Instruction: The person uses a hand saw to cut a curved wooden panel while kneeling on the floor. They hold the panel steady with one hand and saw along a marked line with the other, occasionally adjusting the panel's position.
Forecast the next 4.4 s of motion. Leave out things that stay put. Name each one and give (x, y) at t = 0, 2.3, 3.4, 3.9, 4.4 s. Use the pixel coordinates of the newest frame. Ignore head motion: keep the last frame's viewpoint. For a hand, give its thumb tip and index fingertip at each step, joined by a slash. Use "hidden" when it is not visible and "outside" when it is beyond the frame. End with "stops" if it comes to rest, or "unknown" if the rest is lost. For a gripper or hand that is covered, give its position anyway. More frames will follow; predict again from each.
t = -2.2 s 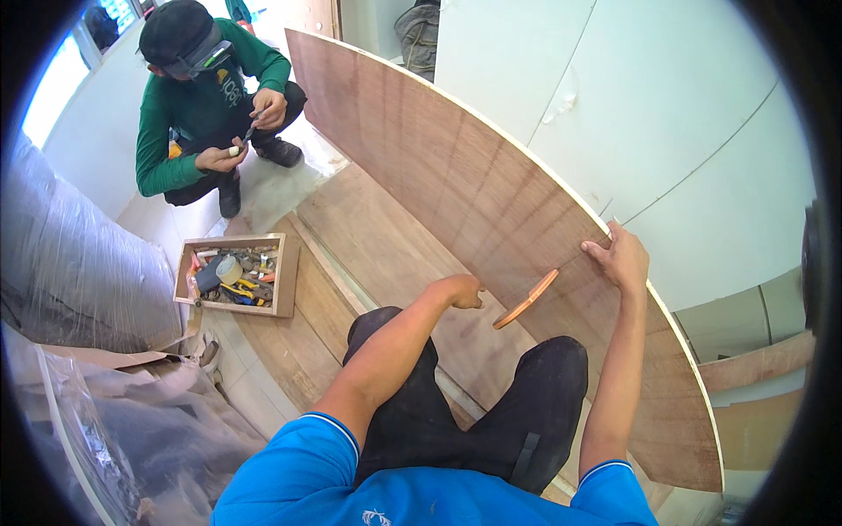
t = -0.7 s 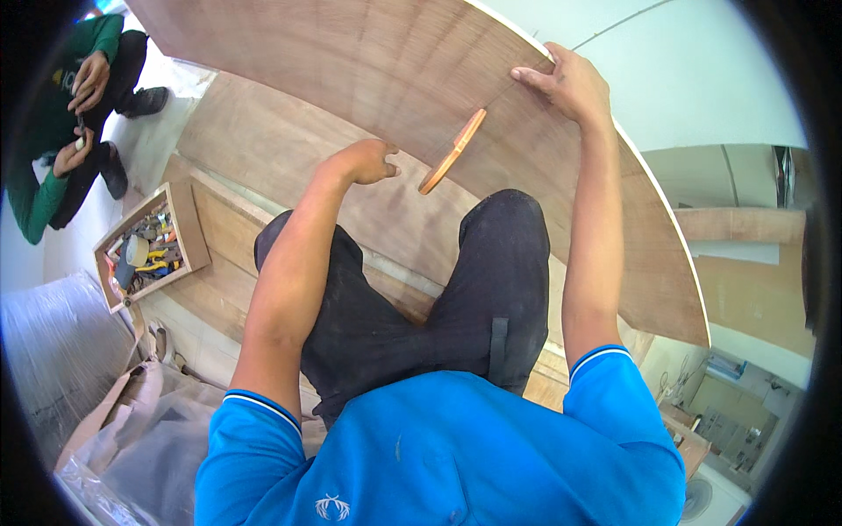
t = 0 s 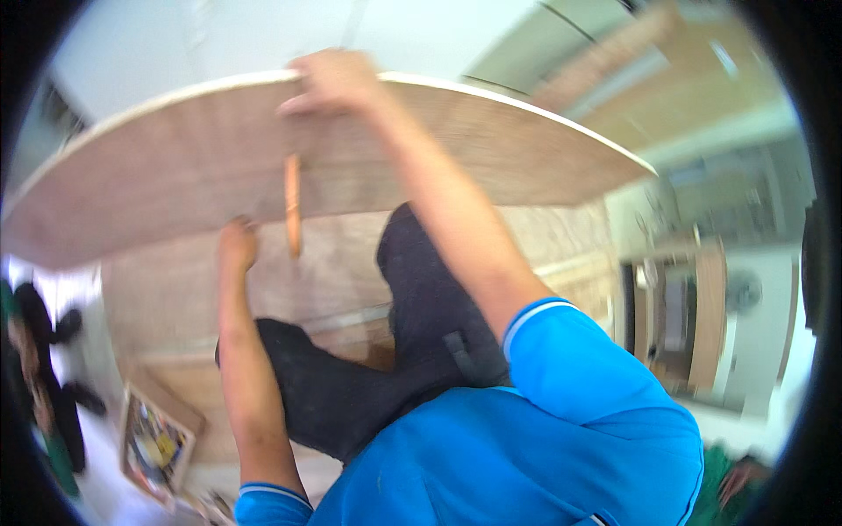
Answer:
hand saw with orange wooden handle: (292, 191) (292, 191) (282, 205) (300, 296) (298, 310)
large plywood panel: (289, 155) (318, 171) (244, 188) (272, 175) (272, 173)
left hand: (251, 228)/(245, 219) (151, 429)/(150, 440) (303, 226)/(274, 194) (330, 332)/(308, 299) (333, 341)/(311, 301)
right hand: (284, 115)/(297, 72) (274, 93)/(276, 51) (265, 122)/(286, 74) (279, 116)/(301, 59) (286, 118)/(310, 71)

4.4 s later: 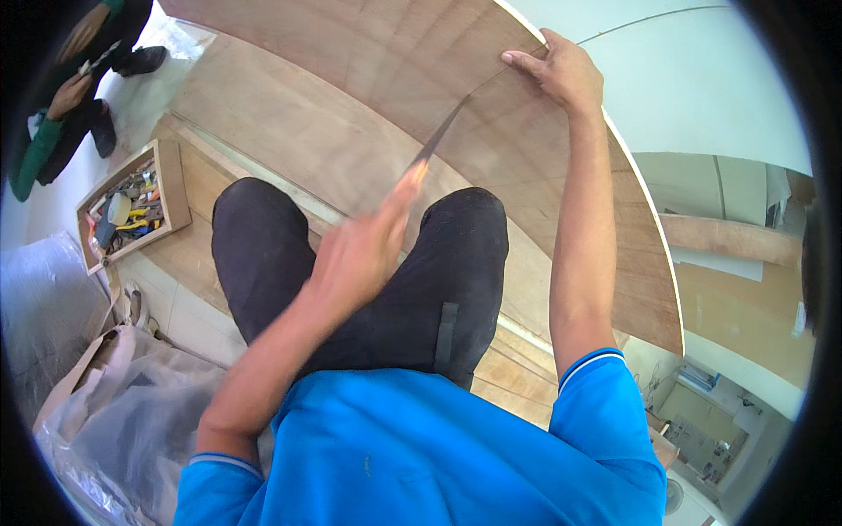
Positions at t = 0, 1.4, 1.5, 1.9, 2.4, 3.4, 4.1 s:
hand saw with orange wooden handle: (420, 167) (405, 198) (416, 179) (399, 201) (407, 194) (418, 171) (409, 180)
large plywood panel: (454, 79) (444, 86) (448, 88) (444, 88) stops
left hand: (401, 221)/(414, 179) (388, 259)/(400, 208) (396, 234)/(407, 194) (384, 256)/(394, 206) (388, 257)/(402, 206) (397, 230)/(414, 176) (384, 237)/(403, 187)
right hand: (502, 56)/(536, 45) (497, 59)/(533, 48) (501, 61)/(537, 51) (498, 63)/(536, 50) (496, 69)/(534, 61) (494, 68)/(532, 64) (490, 65)/(527, 50)

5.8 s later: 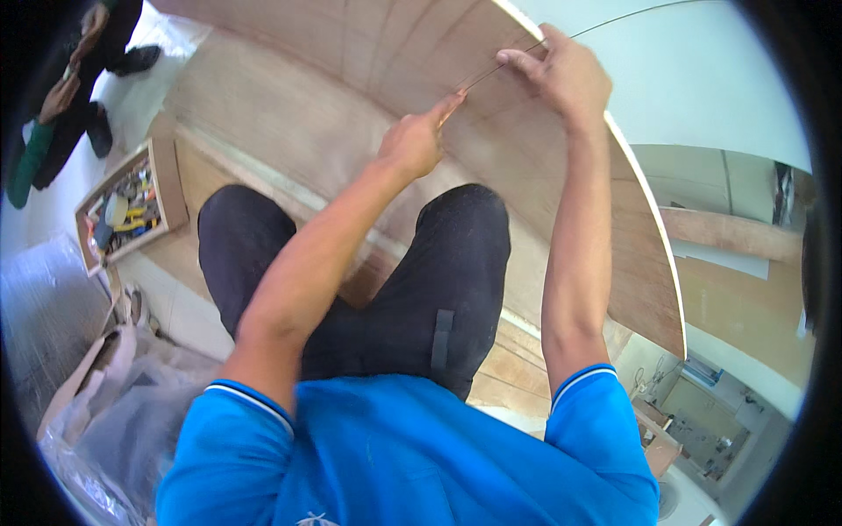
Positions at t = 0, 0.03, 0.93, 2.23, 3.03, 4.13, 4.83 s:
hand saw with orange wooden handle: (454, 103) (456, 103) (429, 156) (441, 152) (435, 146) (449, 120) (442, 136)
large plywood panel: (445, 75) (445, 76) (466, 91) (467, 88) (455, 86) (455, 84) (463, 82)
left hand: (426, 151)/(449, 112) (434, 133)/(457, 96) (395, 210)/(425, 159) (406, 203)/(436, 153) (396, 205)/(425, 158) (416, 158)/(442, 119) (408, 178)/(433, 137)

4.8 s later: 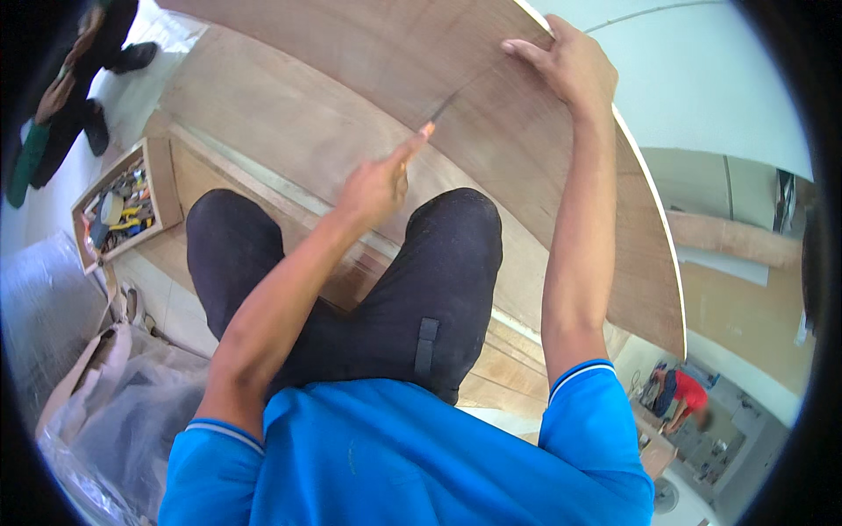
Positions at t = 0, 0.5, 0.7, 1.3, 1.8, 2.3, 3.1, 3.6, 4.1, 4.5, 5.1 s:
hand saw with orange wooden handle: (428, 130) (436, 101) (376, 205) (380, 203) (369, 212) (373, 209) (427, 102) (418, 120) (420, 131) (410, 136) (410, 136)
large plywood panel: (447, 71) (442, 69) (450, 80) (448, 79) (451, 78) (447, 79) (438, 66) (442, 65) (446, 69) (436, 59) (453, 47)
left hand: (393, 176)/(418, 131) (411, 140)/(433, 100) (338, 276)/(366, 212) (351, 251)/(381, 196) (336, 273)/(364, 214) (345, 257)/(374, 197) (405, 151)/(424, 112) (397, 157)/(422, 118) (392, 195)/(406, 147) (364, 179)/(370, 148) (339, 172)/(344, 145)
right hand: (507, 43)/(543, 30) (504, 41)/(546, 34) (516, 45)/(559, 33) (514, 44)/(554, 37) (517, 47)/(557, 40) (515, 47)/(554, 32) (506, 32)/(547, 13) (498, 33)/(539, 21) (509, 42)/(547, 31) outside/(539, 16) outside/(542, 7)

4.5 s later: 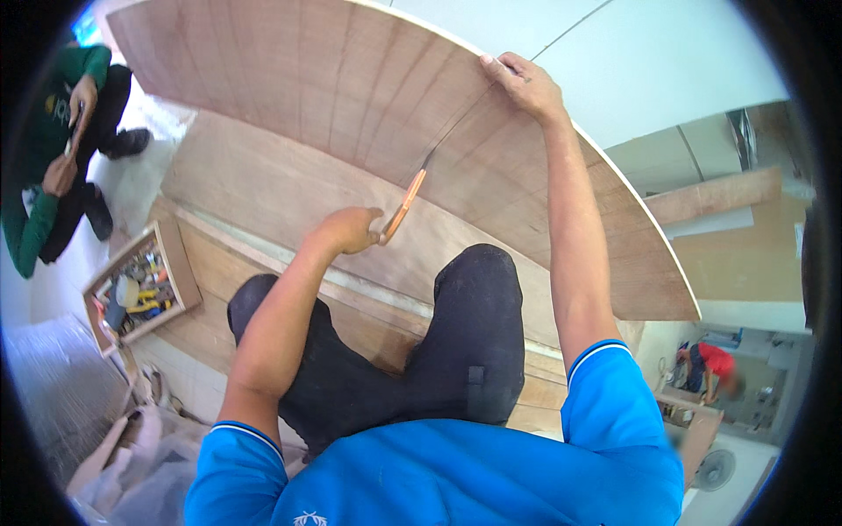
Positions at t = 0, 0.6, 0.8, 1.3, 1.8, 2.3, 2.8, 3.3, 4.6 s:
large plywood panel: (424, 125) (438, 113) (438, 118) (418, 128) (414, 123) (411, 120) (418, 119) (425, 108) (428, 124)
left hand: (378, 241)/(377, 212) (353, 238)/(352, 214) (326, 239)/(321, 222) (277, 256)/(260, 256) (278, 253)/(261, 253) (279, 251)/(261, 254) (277, 248)/(260, 248) (276, 247)/(260, 248) (271, 256)/(256, 252)
right hand: (480, 60)/(497, 68) (526, 39)/(499, 60) (527, 46)/(502, 63) (474, 87)/(490, 75) (479, 85)/(490, 66) stops

